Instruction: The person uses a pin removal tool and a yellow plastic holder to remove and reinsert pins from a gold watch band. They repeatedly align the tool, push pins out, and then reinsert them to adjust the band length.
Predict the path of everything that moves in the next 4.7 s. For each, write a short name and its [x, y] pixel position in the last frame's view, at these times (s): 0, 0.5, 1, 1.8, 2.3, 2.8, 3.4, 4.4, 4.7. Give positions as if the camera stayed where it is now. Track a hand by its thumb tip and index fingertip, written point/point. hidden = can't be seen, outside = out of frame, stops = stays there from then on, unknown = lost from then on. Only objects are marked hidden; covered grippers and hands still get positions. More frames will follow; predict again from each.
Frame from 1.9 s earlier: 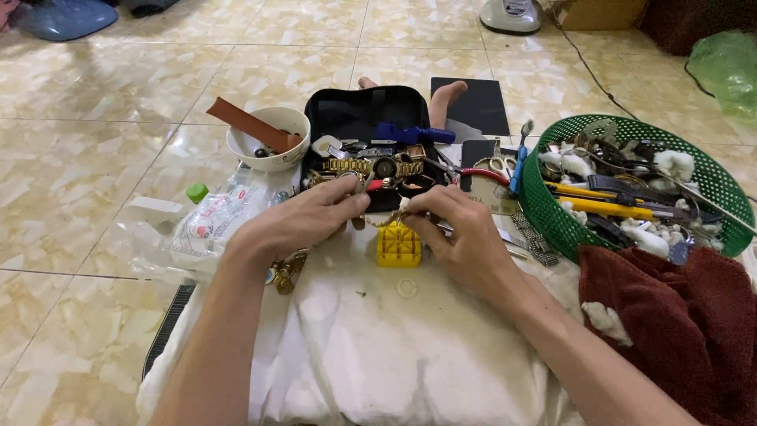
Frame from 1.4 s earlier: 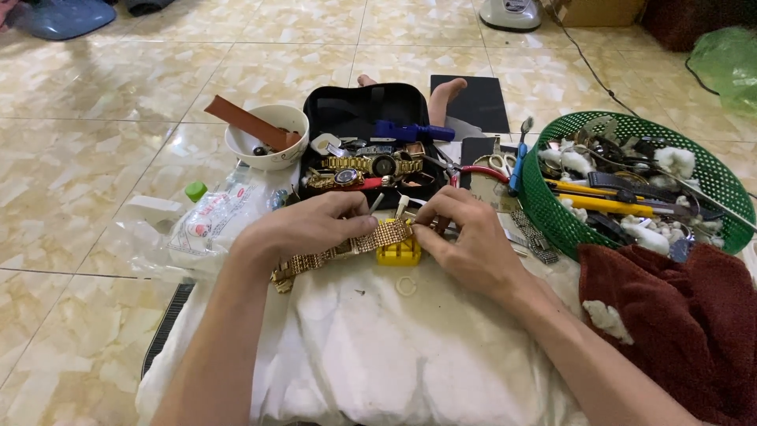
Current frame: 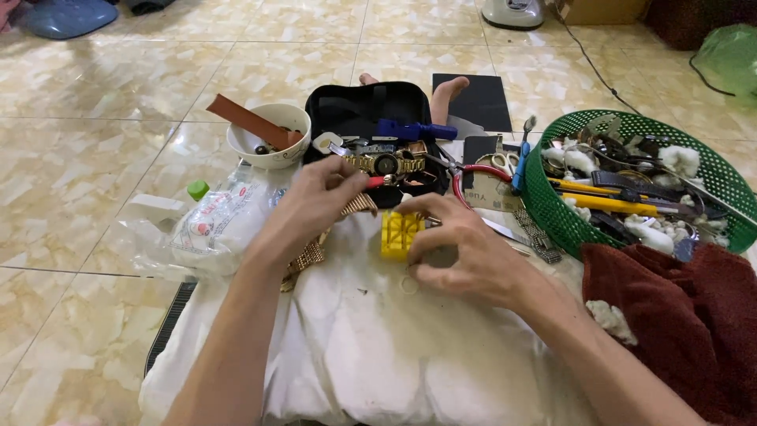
gold link-band watch: [326, 231] [328, 251] [343, 240] [365, 239] [359, 246] [346, 247] [381, 229] stops
yellow plastic band holder: [401, 235] [372, 140] [359, 141] stops
small gold watch clasp: hidden hidden hidden hidden hidden [398, 236] [405, 234] [438, 240] [438, 240]
left hand: [369, 176]/[363, 186] [375, 229]/[362, 232] [386, 208]/[381, 216] [394, 225]/[390, 223] [401, 219]/[399, 220] [370, 209]/[368, 220] [412, 247]/[408, 231] [412, 240]/[406, 234] [410, 240]/[407, 233]
right hand: [419, 272]/[414, 273] [367, 171]/[369, 167] [416, 215]/[414, 213] [402, 232]/[402, 216] [405, 237]/[399, 218] [408, 243]/[398, 226] [413, 240]/[406, 222] [457, 235]/[451, 229] [448, 243]/[454, 242]

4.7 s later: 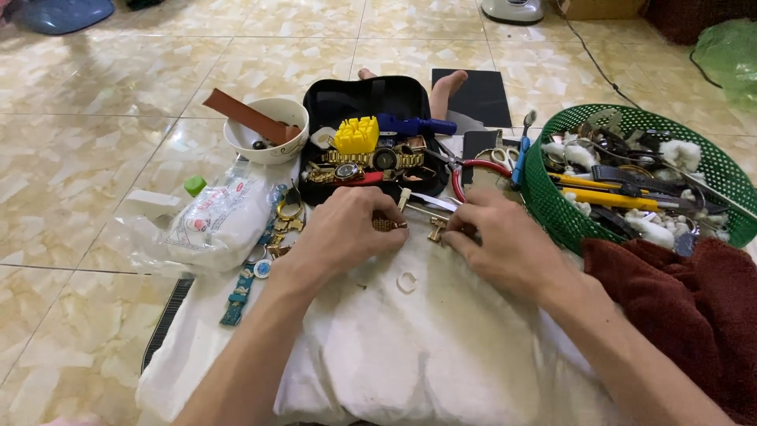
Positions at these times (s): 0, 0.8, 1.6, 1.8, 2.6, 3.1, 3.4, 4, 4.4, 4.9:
right hand: [446, 238]/[453, 237] [455, 244]/[459, 238] [415, 212]/[405, 200] [415, 213]/[406, 197] [410, 211]/[400, 199] [417, 211]/[404, 204] [418, 212]/[405, 203] [414, 210]/[405, 199] [410, 214]/[396, 206] [418, 231]/[408, 202]

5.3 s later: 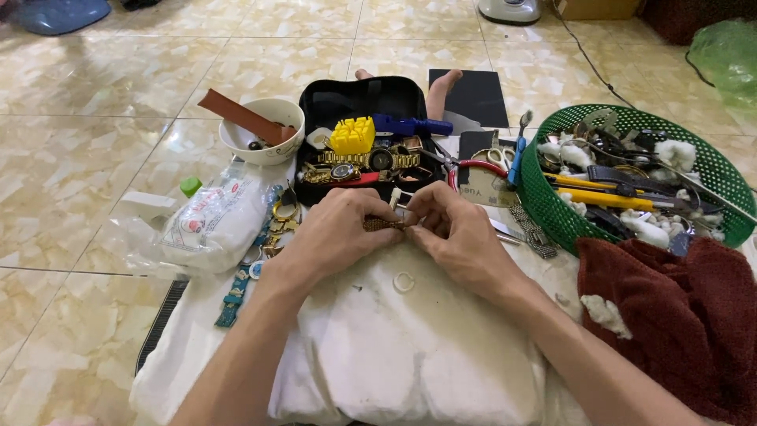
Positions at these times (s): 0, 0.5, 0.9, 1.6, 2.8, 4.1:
right hand: [414, 230]/[406, 208] [414, 226]/[403, 214] [412, 213]/[397, 208] [421, 224]/[403, 220] [452, 206]/[442, 200] [450, 204]/[441, 204]

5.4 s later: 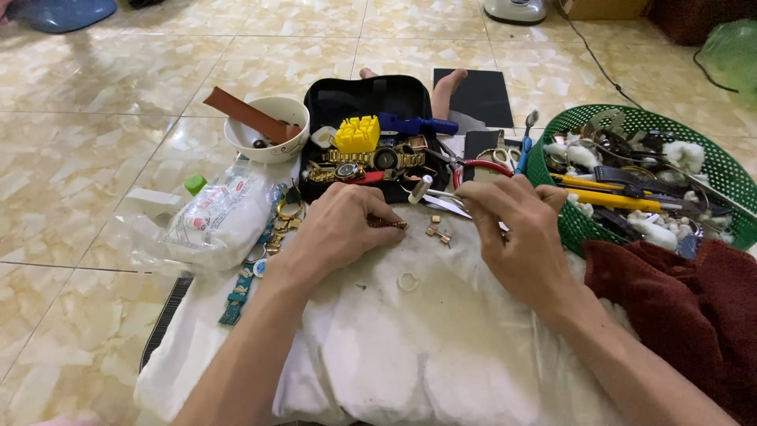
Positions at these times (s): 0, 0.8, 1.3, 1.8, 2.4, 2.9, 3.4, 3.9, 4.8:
small watchmaker's hammer: [475, 204] [476, 208] [481, 216] [491, 214] stops
small gold watch clasp: [439, 235] [439, 235] [439, 235] [434, 235] [422, 214] [412, 219] stops
left hand: [400, 231]/[409, 223] [400, 231]/[409, 223] [401, 229]/[410, 221] [402, 228]/[411, 220] [404, 226]/[410, 221] [405, 225]/[408, 222] [415, 225]/[416, 222] [421, 230]/[418, 222] [416, 232]/[414, 225]
right hand: [463, 199]/[451, 192] [462, 210]/[448, 203] [468, 205]/[464, 200] [442, 241]/[437, 233] [428, 225]/[412, 208] [423, 223]/[405, 207] [421, 222]/[406, 208] [437, 221]/[422, 203] [451, 233]/[445, 225]

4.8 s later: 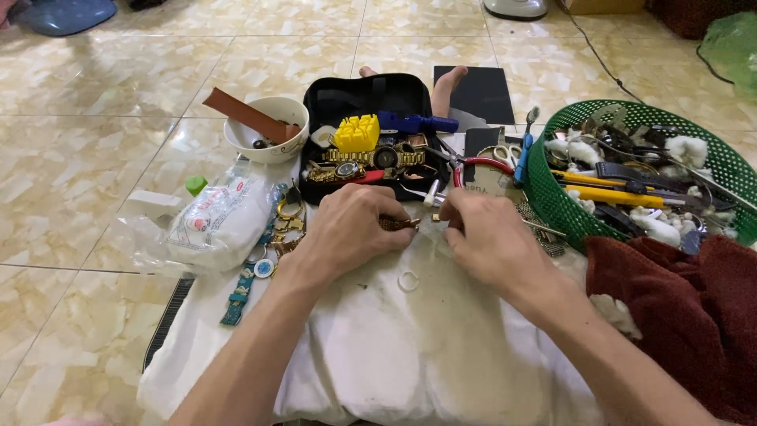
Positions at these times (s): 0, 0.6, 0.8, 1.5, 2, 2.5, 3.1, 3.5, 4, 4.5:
right hand: [452, 233]/[445, 225] [457, 233]/[450, 233] [460, 251]/[447, 227] [437, 210]/[421, 204] [421, 207]/[415, 200] [418, 203]/[412, 196] [420, 201]/[414, 197] [417, 204]/[409, 198] stops

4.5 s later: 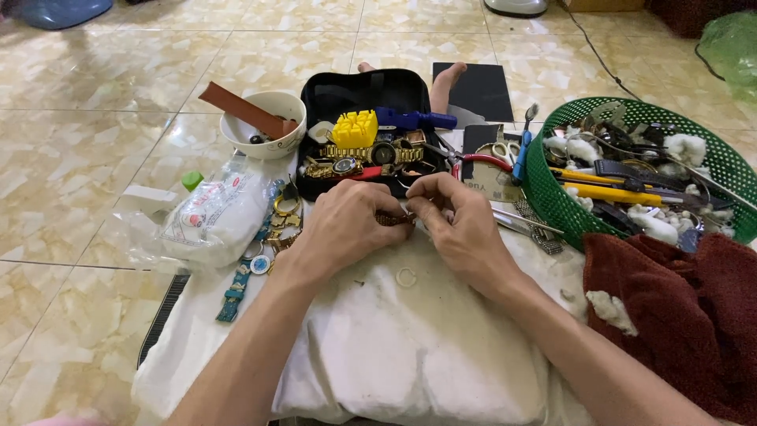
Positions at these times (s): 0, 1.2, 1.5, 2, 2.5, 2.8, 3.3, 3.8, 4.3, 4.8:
right hand: [415, 201]/[404, 193] [413, 205]/[402, 195] [405, 204]/[398, 202] [417, 206]/[417, 184] [423, 201]/[412, 190] [422, 203]/[409, 190] [415, 203]/[402, 189] [414, 202]/[403, 189] [412, 204]/[400, 191] [410, 205]/[396, 194]

